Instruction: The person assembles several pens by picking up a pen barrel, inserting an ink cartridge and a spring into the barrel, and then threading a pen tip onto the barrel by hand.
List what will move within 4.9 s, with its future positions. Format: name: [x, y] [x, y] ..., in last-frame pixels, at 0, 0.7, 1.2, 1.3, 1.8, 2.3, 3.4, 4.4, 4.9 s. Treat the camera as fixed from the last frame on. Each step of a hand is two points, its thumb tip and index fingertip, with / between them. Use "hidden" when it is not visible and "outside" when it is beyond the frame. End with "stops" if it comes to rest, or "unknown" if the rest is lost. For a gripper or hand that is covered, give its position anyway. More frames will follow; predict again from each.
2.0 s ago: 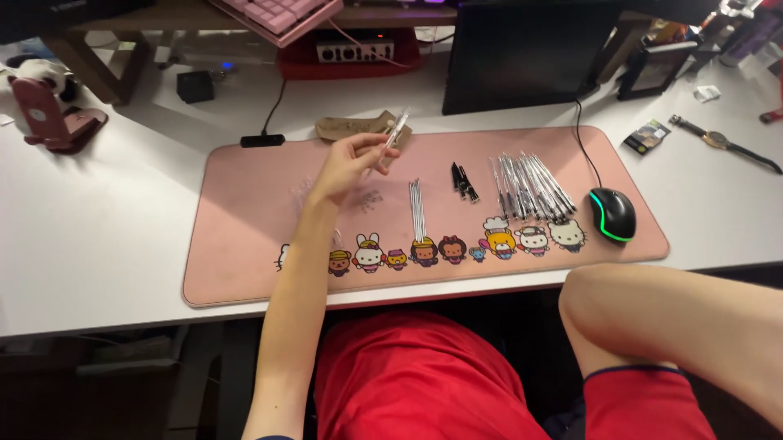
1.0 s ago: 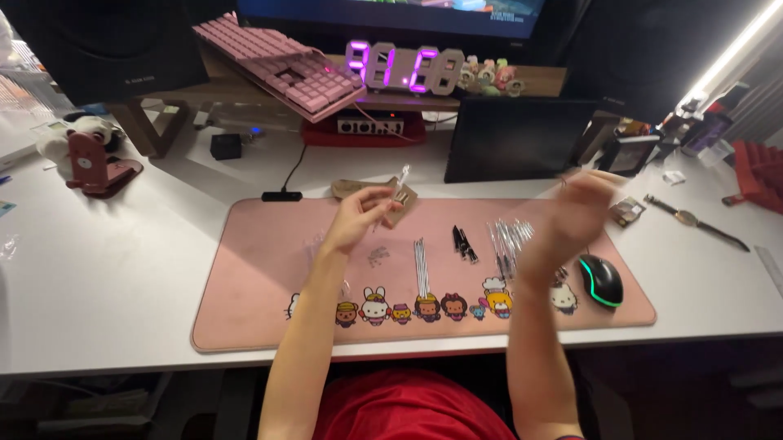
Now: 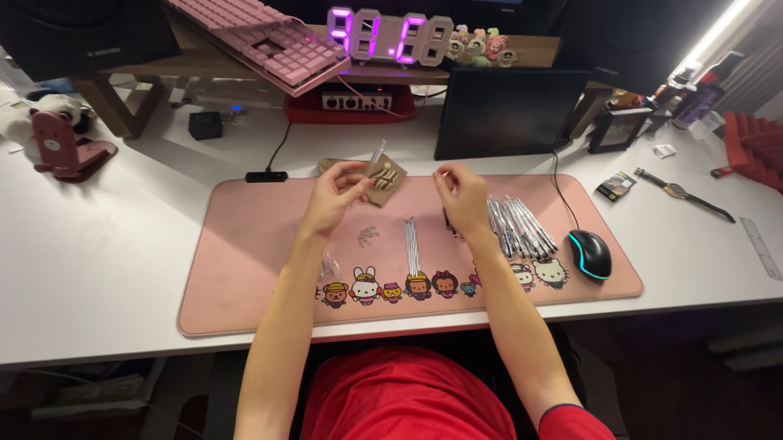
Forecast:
clear pen barrel: [368, 170] [351, 159] [345, 159] [332, 161] [247, 233] [253, 251] [263, 253] stops
thin white ink cartridge: hidden hidden hidden hidden hidden [413, 247] [417, 203] [359, 162] [373, 170]
left hand: [370, 183]/[366, 164] [352, 168]/[350, 153] [346, 168]/[344, 153] [337, 172]/[333, 157] [247, 241]/[243, 229] [259, 251]/[251, 241] [372, 208]/[371, 212] [358, 176]/[358, 185] [373, 185]/[374, 190]
right hand: [436, 175]/[437, 175] [431, 225]/[432, 226] [418, 231]/[425, 237] [415, 231]/[423, 238] [417, 230]/[426, 236] [418, 230]/[426, 234] [410, 203]/[423, 205] [377, 174]/[378, 170] [377, 169]/[378, 162]

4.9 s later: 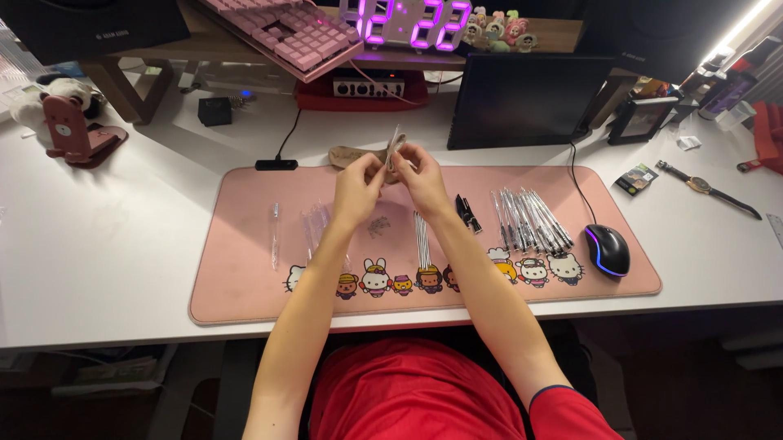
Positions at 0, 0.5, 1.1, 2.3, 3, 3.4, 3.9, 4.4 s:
thin white ink cartridge: [388, 154] [400, 153] [405, 160] [394, 167] [394, 155] [399, 158] stops
left hand: [387, 170]/[388, 174] [394, 178]/[393, 176] [402, 180]/[398, 181] [400, 170]/[404, 155] [397, 166]/[391, 160] [400, 171]/[398, 166] stops
right hand: [392, 153]/[393, 146] [393, 154]/[392, 159] [410, 141]/[406, 149] [414, 145]/[408, 150] [394, 151]/[392, 149] [401, 152]/[395, 156] [394, 157]/[392, 160] [402, 152]/[396, 159]

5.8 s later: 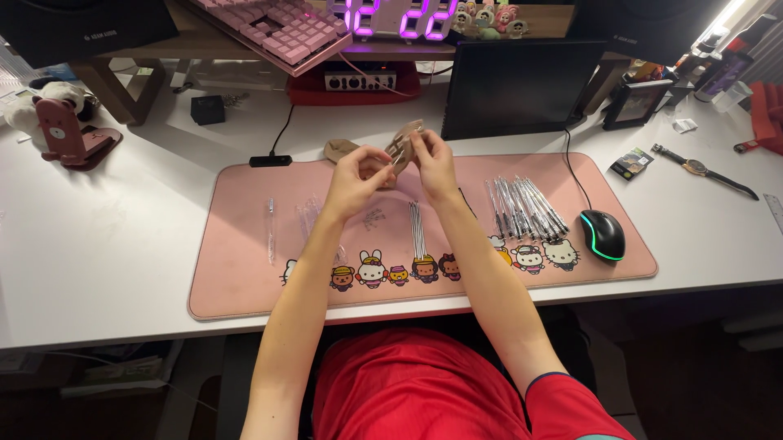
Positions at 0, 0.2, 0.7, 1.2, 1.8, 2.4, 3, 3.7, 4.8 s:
clear pen barrel: [270, 230] [270, 230] [270, 230] [270, 230] [270, 228] [270, 226] [356, 175] [370, 204] [368, 202]
thin white ink cartridge: [400, 153] [400, 155] [374, 139] [392, 151] [410, 150] [412, 154] [426, 142] [417, 147] [400, 154]
brown patterned cloth: [395, 152] [399, 151] [393, 159] [373, 163] stops
left hand: [395, 169]/[393, 158] [396, 171]/[394, 158] [370, 152]/[368, 144] [385, 169]/[383, 155] [327, 167]/[318, 171] [273, 209]/[265, 215] [372, 164]/[377, 155] [382, 180]/[392, 175] [381, 177]/[390, 172]
right hand: [410, 129]/[404, 137] [418, 127]/[413, 135] [415, 131]/[417, 133] [400, 142]/[391, 144] [415, 136]/[410, 135] [417, 139]/[415, 130] [435, 130]/[442, 115] [435, 129]/[442, 116] [413, 137]/[419, 123]

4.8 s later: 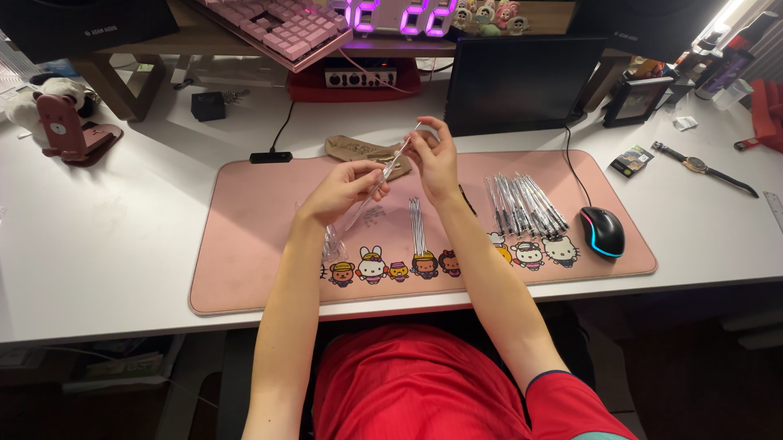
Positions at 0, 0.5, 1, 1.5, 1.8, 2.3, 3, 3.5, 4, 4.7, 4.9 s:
clear pen barrel: [368, 198] [369, 193] [365, 191] [364, 187] [363, 186] [361, 182] [264, 196] [266, 232] stops
thin white ink cartridge: [400, 150] [375, 180] [367, 184] [365, 183] [364, 183] [361, 182] [264, 196] [266, 232] stops
black pen tip: hidden hidden hidden hidden hidden hidden hidden [463, 197] [406, 136] [348, 140] [360, 147]
left hand: [381, 173]/[391, 169] [378, 168]/[386, 161] [373, 162]/[380, 156] [371, 160]/[378, 154] [372, 160]/[376, 153] [370, 155]/[368, 147] [267, 172]/[262, 169] [265, 207]/[259, 205] [372, 153]/[369, 154] [345, 153]/[342, 157] [354, 158]/[349, 161]
right hand: [414, 133]/[419, 119] [388, 147]/[387, 139] [384, 148]/[379, 144] [384, 150]/[378, 143] [385, 150]/[377, 142] [384, 153]/[376, 139] [459, 189]/[470, 192] [466, 194]/[474, 198] [405, 143]/[403, 143] [362, 179]/[368, 172] [377, 156]/[377, 153]

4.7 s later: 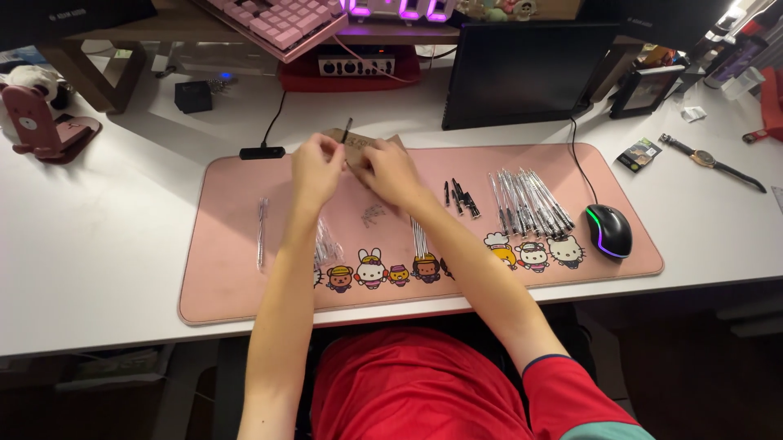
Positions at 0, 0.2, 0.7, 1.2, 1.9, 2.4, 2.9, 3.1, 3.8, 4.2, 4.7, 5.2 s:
brown patterned cloth: [367, 149] [365, 151] [396, 143] [385, 147] [384, 155] [382, 155] [377, 156] [378, 159] [385, 158] stops
black pen tip: [346, 131] [359, 138] [388, 134] [379, 151] [371, 145] [369, 145] [368, 141] [371, 142] [373, 147] [378, 150] stops
left hand: [343, 146]/[340, 149] [352, 150]/[347, 153] [387, 152]/[384, 152] [388, 162]/[386, 160] [372, 142]/[368, 140] [367, 136]/[356, 131] [372, 136]/[365, 128] [374, 136]/[367, 127] [369, 133]/[367, 132] [386, 150]/[378, 140] [384, 144]/[390, 162] [380, 141]/[383, 159]
right hand: [361, 172]/[367, 165] [377, 147]/[376, 144] [407, 124]/[403, 124] [386, 138]/[382, 133] [387, 138]/[385, 137] [382, 142]/[382, 136] [381, 141]/[378, 137] [379, 144]/[378, 139] [392, 132]/[392, 127] [388, 137]/[382, 134] [393, 133]/[389, 131] [394, 131]/[391, 130]

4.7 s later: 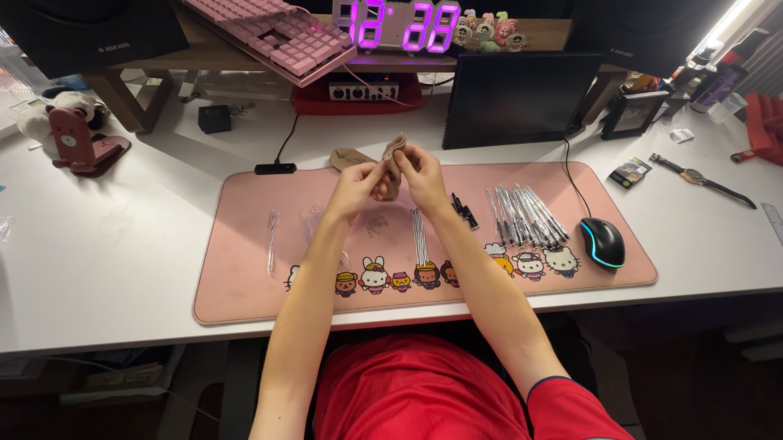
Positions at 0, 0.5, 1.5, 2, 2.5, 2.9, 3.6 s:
black pen tip: [385, 169] [384, 166] [384, 165] [387, 161] [385, 165] [385, 161] [374, 155]
left hand: [387, 161]/[392, 178] [383, 158]/[386, 175] [382, 159]/[385, 176] [390, 166]/[384, 170] [384, 161]/[389, 180] [388, 165]/[384, 169] [371, 147]/[371, 148]

